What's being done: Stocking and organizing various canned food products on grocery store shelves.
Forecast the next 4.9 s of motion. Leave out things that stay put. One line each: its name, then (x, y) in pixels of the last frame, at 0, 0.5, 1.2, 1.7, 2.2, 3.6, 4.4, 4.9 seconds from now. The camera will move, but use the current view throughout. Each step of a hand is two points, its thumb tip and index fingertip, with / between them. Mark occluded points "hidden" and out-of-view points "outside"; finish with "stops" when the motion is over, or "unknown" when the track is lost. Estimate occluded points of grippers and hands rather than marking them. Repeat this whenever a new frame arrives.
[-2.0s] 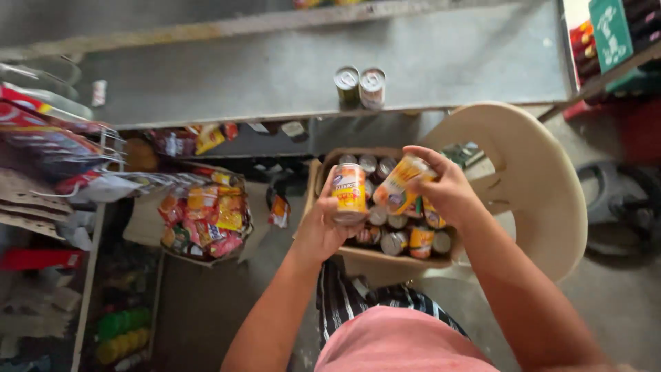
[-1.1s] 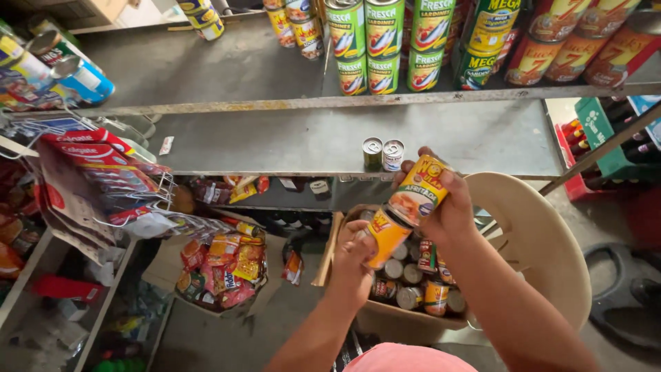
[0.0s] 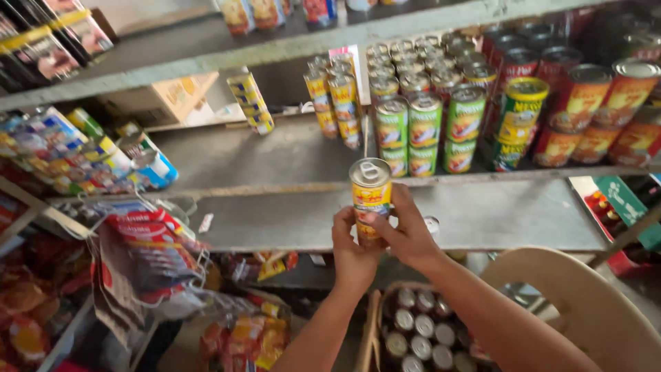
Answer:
yellow Wow Ulam can: (371, 229) (313, 154) (318, 132) (322, 134) (313, 131) stops
yellow Wow Ulam afritada can: (371, 189) (302, 125) (312, 105) (315, 103) (303, 101) stops
yellow Wow Ulam can: hidden hidden hidden hidden hidden hidden (450, 361) (445, 345)
yellow Wow Ulam menudo can: hidden hidden hidden hidden hidden (499, 351) (493, 360) (491, 305)
left hand: (389, 234)/(359, 210) (317, 150)/(299, 139) (329, 136)/(308, 124) (328, 142)/(313, 129) (324, 142)/(308, 129) outside/(478, 371) (458, 364)/(430, 342) (453, 345)/(441, 315)
right hand: (371, 215)/(376, 184) (308, 153)/(321, 122) (326, 147)/(329, 125) (324, 151)/(328, 130) (326, 151)/(323, 139) outside/(512, 347) outside/(490, 355) (490, 317)/(484, 302)

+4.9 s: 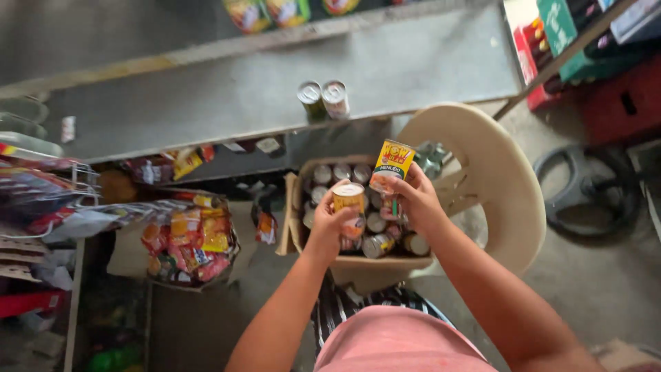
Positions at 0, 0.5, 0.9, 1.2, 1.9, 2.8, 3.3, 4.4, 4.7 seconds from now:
yellow Wow Ulam can: (349, 210) (333, 184) (294, 163) (237, 110) outside outside outside stops
yellow Wow Ulam menudo can: (391, 167) (317, 147) (254, 115) (127, 39) outside outside outside stops
left hand: (355, 210)/(348, 181) (336, 195)/(328, 164) (289, 169)/(274, 138) (224, 113)/(194, 75) outside outside (211, 53)/(158, 22) (391, 168)/(372, 136) (392, 166)/(376, 142)
right hand: (391, 179)/(389, 163) (330, 167)/(328, 133) (279, 143)/(274, 112) (192, 91)/(190, 27) outside outside (242, 67)/(232, 22) (410, 208)/(430, 183) (412, 204)/(426, 191)

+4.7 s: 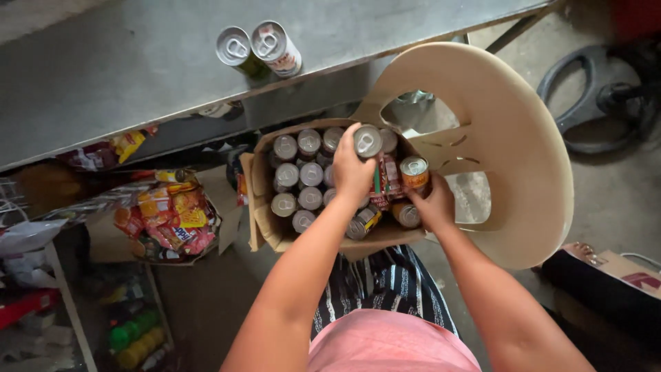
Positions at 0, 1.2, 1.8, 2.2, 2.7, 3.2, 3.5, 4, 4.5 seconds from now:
orange-yellow Wow Ulam can: (367, 143) (286, 284) (261, 356) outside (143, 351) (37, 262) outside outside outside
orange-yellow Wow Ulam can: (414, 175) (280, 301) outside outside outside outside outside hidden outside
left hand: (379, 153)/(357, 124) (325, 289)/(282, 246) outside/(244, 298) outside/(207, 310) (143, 369)/(126, 280) (78, 284)/(27, 220) outside outside outside
right hand: (407, 189)/(423, 172) (291, 280)/(305, 236) outside/(204, 294) outside/(140, 291) (90, 330)/(76, 246) outside outside unknown

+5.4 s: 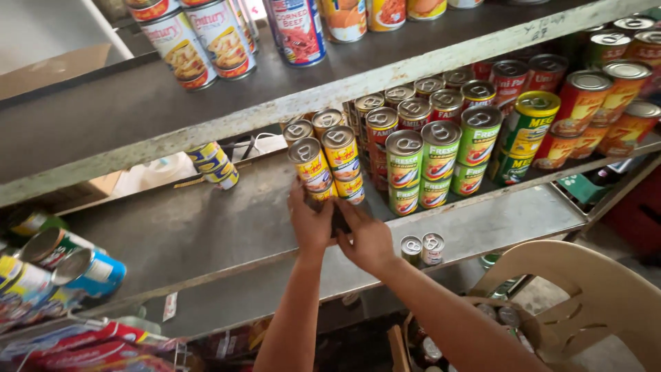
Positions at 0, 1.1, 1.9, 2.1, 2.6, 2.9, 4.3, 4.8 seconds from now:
stack of two green Fresca sardine cans: (404, 174) (404, 174) (410, 177) (412, 178) (451, 216) (438, 210) (421, 175) (421, 175)
stack of two green-yellow Mega sardine cans: (523, 138) (523, 138) (523, 138) (523, 138) (523, 138) (523, 138) (523, 138) (548, 136)
left hand: (330, 201)/(300, 177) (425, 222)/(399, 198) (434, 202)/(403, 185) (437, 205)/(406, 186) (474, 255)/(443, 223) (454, 243)/(429, 213) (591, 207)/(573, 170) (577, 163)/(533, 147)
right hand: (340, 235)/(339, 197) (452, 254)/(447, 234) (475, 237)/(468, 217) (477, 231)/(471, 205) (472, 249)/(476, 197) (467, 250)/(473, 197) (604, 133)/(642, 84) (611, 144)/(635, 98)

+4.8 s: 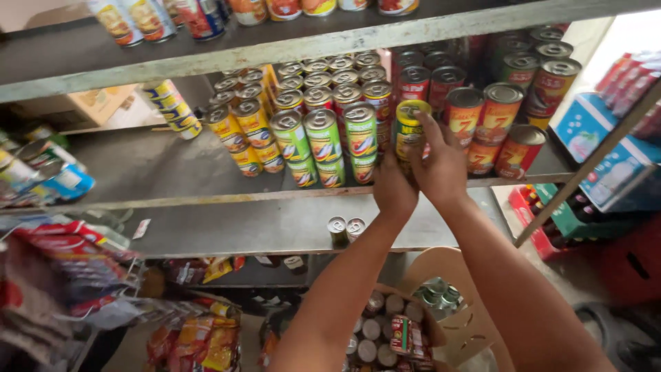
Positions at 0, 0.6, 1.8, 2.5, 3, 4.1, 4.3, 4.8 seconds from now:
stack of two green-yellow Mega sardine cans: (410, 137) (411, 158) (397, 140) (397, 134) (390, 131) stops
red Lucky 7 can: (462, 115) (462, 115) (462, 115) (462, 115) (454, 120) (368, 201) (339, 207) (253, 221)
red Lucky 7 can: (498, 113) (498, 113) (498, 113) (498, 113) (488, 115) (385, 154) (344, 165) (243, 182)
left hand: (417, 164)/(388, 144) (407, 192)/(384, 162) (391, 161)/(374, 137) (406, 169)/(404, 153) (484, 141)/(466, 93) (372, 215)/(350, 175) (334, 224)/(309, 185) (230, 224)/(204, 199)
right hand: (409, 148)/(420, 111) (404, 178)/(436, 141) (384, 153)/(413, 120) (411, 152)/(433, 117) (493, 123)/(529, 73) (372, 177)/(402, 120) (317, 193)/(335, 140) (202, 220)/(214, 169)

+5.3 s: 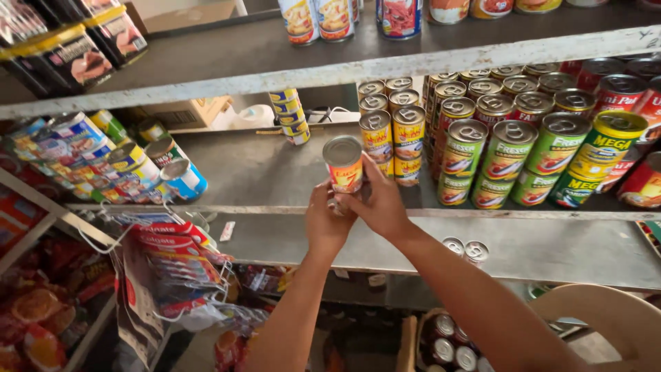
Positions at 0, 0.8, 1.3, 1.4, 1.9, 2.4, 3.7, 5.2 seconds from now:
red Lucky 7 can: (343, 200) (325, 190) (299, 37) (305, 21) (295, 42) (297, 46) (286, 49) (277, 20)
red Lucky 7 can: (344, 165) (320, 130) outside outside outside outside outside outside
left hand: (359, 203)/(336, 179) (329, 194)/(298, 147) (288, 26)/outside (296, 1)/outside (290, 29)/outside (291, 27)/outside (268, 3)/(259, 1) outside
right hand: (336, 197)/(357, 149) (302, 182)/(327, 101) outside outside outside outside (275, 4)/outside (254, 69)/(278, 69)

